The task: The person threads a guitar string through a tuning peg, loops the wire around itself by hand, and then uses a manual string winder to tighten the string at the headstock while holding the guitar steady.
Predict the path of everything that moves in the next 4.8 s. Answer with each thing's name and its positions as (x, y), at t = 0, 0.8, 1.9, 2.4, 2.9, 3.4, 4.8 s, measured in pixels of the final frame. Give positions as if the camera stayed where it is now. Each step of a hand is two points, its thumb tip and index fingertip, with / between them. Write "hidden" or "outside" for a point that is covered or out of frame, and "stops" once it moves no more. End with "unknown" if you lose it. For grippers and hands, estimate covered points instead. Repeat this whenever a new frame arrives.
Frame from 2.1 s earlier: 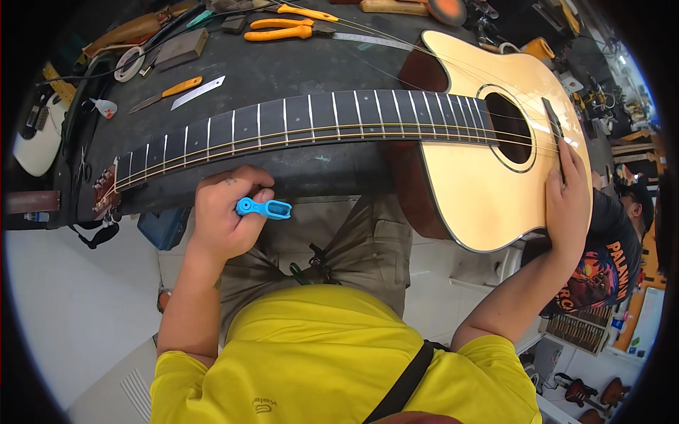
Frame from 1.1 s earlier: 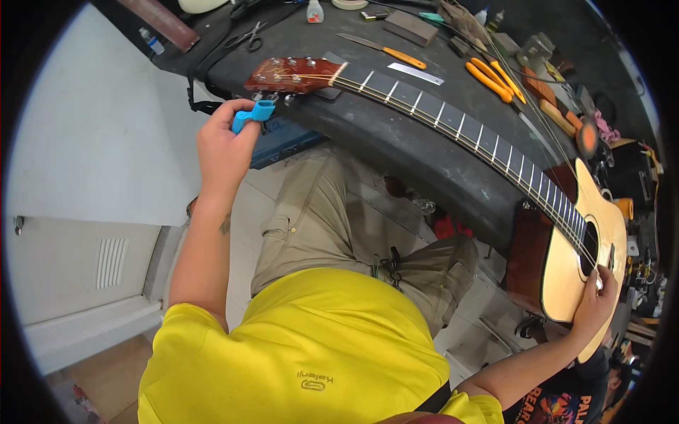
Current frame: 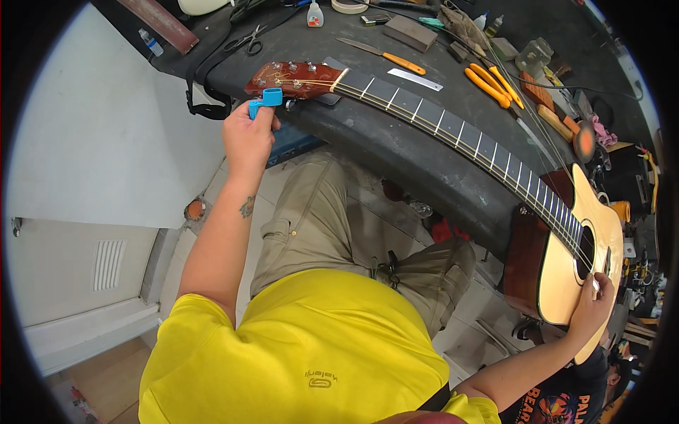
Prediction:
blue string winder: (266, 101) (276, 101) (414, 180) (387, 190) (392, 176) (399, 175) (403, 159)
left hand: (271, 100)/(276, 108) (287, 101)/(291, 115) (413, 169)/(410, 163) (390, 168)/(401, 148) (377, 163)/(414, 120) (380, 161)/(419, 121) (377, 147)/(419, 112)
right hand: (593, 277)/(598, 277) (592, 278)/(595, 285) (595, 281)/(601, 279) (476, 230)/(508, 205) (489, 229)/(535, 208) (488, 228)/(536, 207) (495, 217)/(536, 203)

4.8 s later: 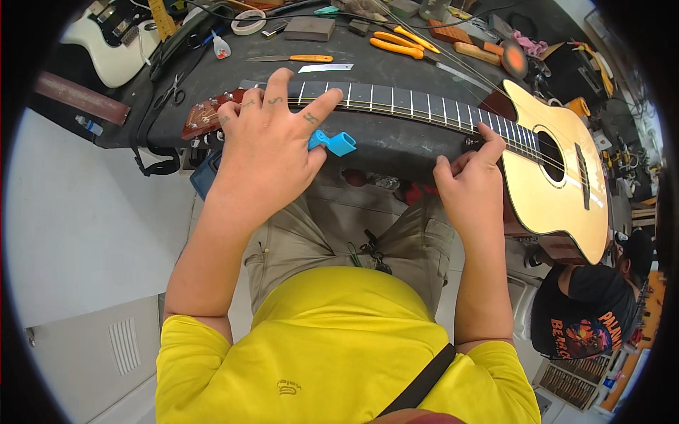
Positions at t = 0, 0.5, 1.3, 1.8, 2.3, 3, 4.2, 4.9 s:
blue string winder: (332, 142) (334, 142) (288, 127) (276, 133) (275, 131) (281, 127) (348, 215) (298, 60)
loose bronze guitar strings: (483, 79) (483, 79) (483, 79) (483, 79) (483, 79) (483, 79) (492, 92) (464, 50)
left hand: (306, 140)/(330, 95) (304, 141)/(330, 95) (277, 139)/(275, 101) (259, 141)/(264, 103) (264, 138)/(266, 101) (269, 136)/(269, 93) (346, 220)/(345, 220) (281, 65)/(289, 56)
right hand: (444, 160)/(480, 131) (445, 162)/(480, 132) (369, 161)/(384, 111) (344, 145)/(345, 106) (342, 145)/(344, 101) (344, 146)/(346, 101) (574, 166)/(574, 164) (532, 100)/(534, 101)

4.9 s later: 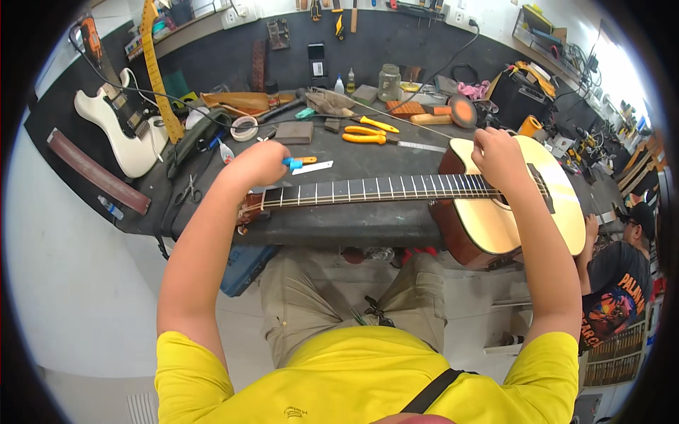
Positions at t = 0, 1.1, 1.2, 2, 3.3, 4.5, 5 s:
loose bronze guitar strings: (419, 125) (418, 172) (417, 173) (422, 173) (396, 231) (399, 201) (404, 201)
left hand: (281, 169)/(285, 161) (354, 112)/(359, 117) (349, 111)/(354, 114) (344, 114)/(345, 120) (295, 201)/(305, 190) (267, 181)/(269, 173) (284, 171)/(284, 168)
right hand: (479, 148)/(481, 148) (497, 215)/(500, 214) (493, 214)/(495, 213) (502, 216)/(503, 215) (484, 247)/(487, 242) (451, 240)/(460, 244) (460, 241)/(469, 247)

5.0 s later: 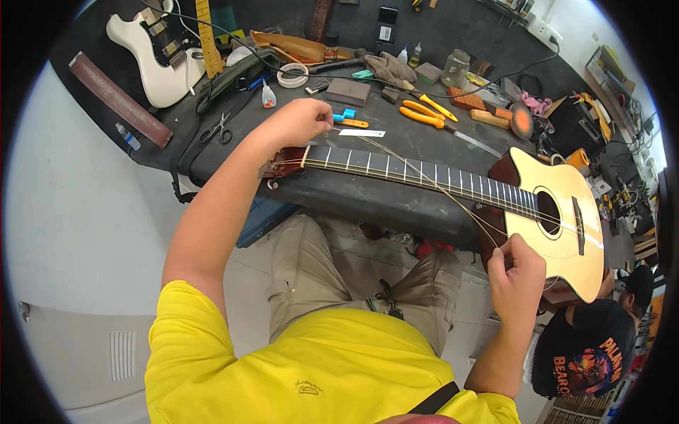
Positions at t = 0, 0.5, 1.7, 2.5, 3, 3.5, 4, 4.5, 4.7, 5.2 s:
loose bronze guitar strings: (446, 192) (469, 195) (444, 220) (380, 189) (368, 192) (383, 219) (392, 207) (373, 214) (375, 217) (361, 227)
left hand: (325, 128)/(325, 125) (358, 92)/(358, 94) (397, 94)/(402, 96) (368, 130)/(373, 127) (359, 168)/(365, 165) (352, 184)/(361, 179) (337, 191)/(347, 183) (335, 197)/(344, 197) (338, 206)/(343, 205) (349, 224)/(352, 216)
right hand: (497, 253)/(504, 262) (524, 269)/(527, 268) (494, 262)/(506, 248) (385, 198)/(389, 203) (367, 206)/(369, 198) (394, 230)/(394, 217) (398, 217)/(400, 205) (397, 227)/(389, 216) (398, 227)/(392, 218) (374, 236)/(376, 227)

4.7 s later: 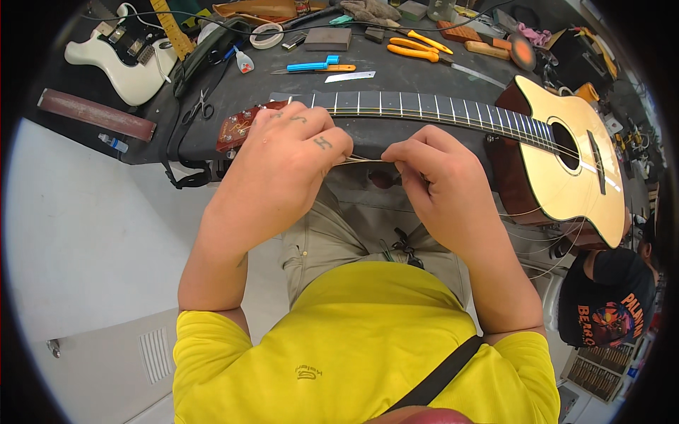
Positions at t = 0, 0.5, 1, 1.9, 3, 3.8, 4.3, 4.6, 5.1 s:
loose bronze guitar strings: (373, 160) (359, 172) (357, 184) (357, 186) (360, 180) (348, 169) (347, 175) (356, 169) (359, 142)
left hand: (328, 153)/(334, 151) (344, 171)/(346, 163) (347, 189)/(345, 171) (341, 194)/(346, 159) (346, 185)/(329, 154) (340, 179)/(332, 157) (319, 178)/(321, 172) (317, 183)/(317, 168) (362, 165)/(355, 142)
right hand: (402, 168)/(393, 158) (376, 182)/(376, 171) (369, 198)/(370, 187) (367, 194)/(369, 183) (370, 181)/(372, 174) (361, 179)/(358, 171) (367, 181)/(360, 173) (371, 172)/(368, 164) (367, 155)/(365, 146)

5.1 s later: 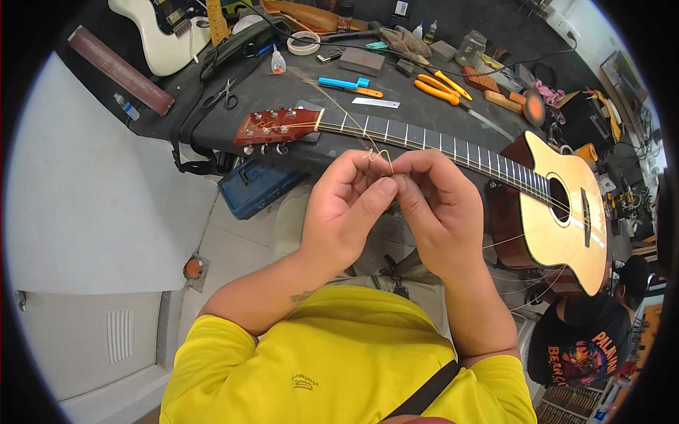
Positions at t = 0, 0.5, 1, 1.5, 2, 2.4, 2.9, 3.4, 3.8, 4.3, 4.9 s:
loose bronze guitar strings: (389, 167) (389, 166) (436, 180) (397, 153) (454, 144) (442, 155) (411, 145) (411, 155) (412, 152) (411, 157) (409, 159)
left hand: (389, 188)/(385, 166) (362, 151)/(368, 147) (304, 88)/(315, 88) (294, 62)/(306, 59) (290, 86)/(298, 88) (287, 87)/(295, 89) (288, 94)/(296, 93) (322, 99)/(311, 99) (335, 122)/(345, 98) (336, 128)/(345, 116) (337, 145)/(353, 121)
right hand: (394, 180)/(393, 172) (400, 183)/(404, 171) (437, 145)/(440, 140) (408, 160)/(408, 148) (477, 161)/(482, 145) (463, 165)/(468, 154) (421, 158)/(421, 153) (429, 170)/(426, 165) (431, 170)/(427, 166) (429, 174)/(427, 170) (428, 175)/(425, 170)

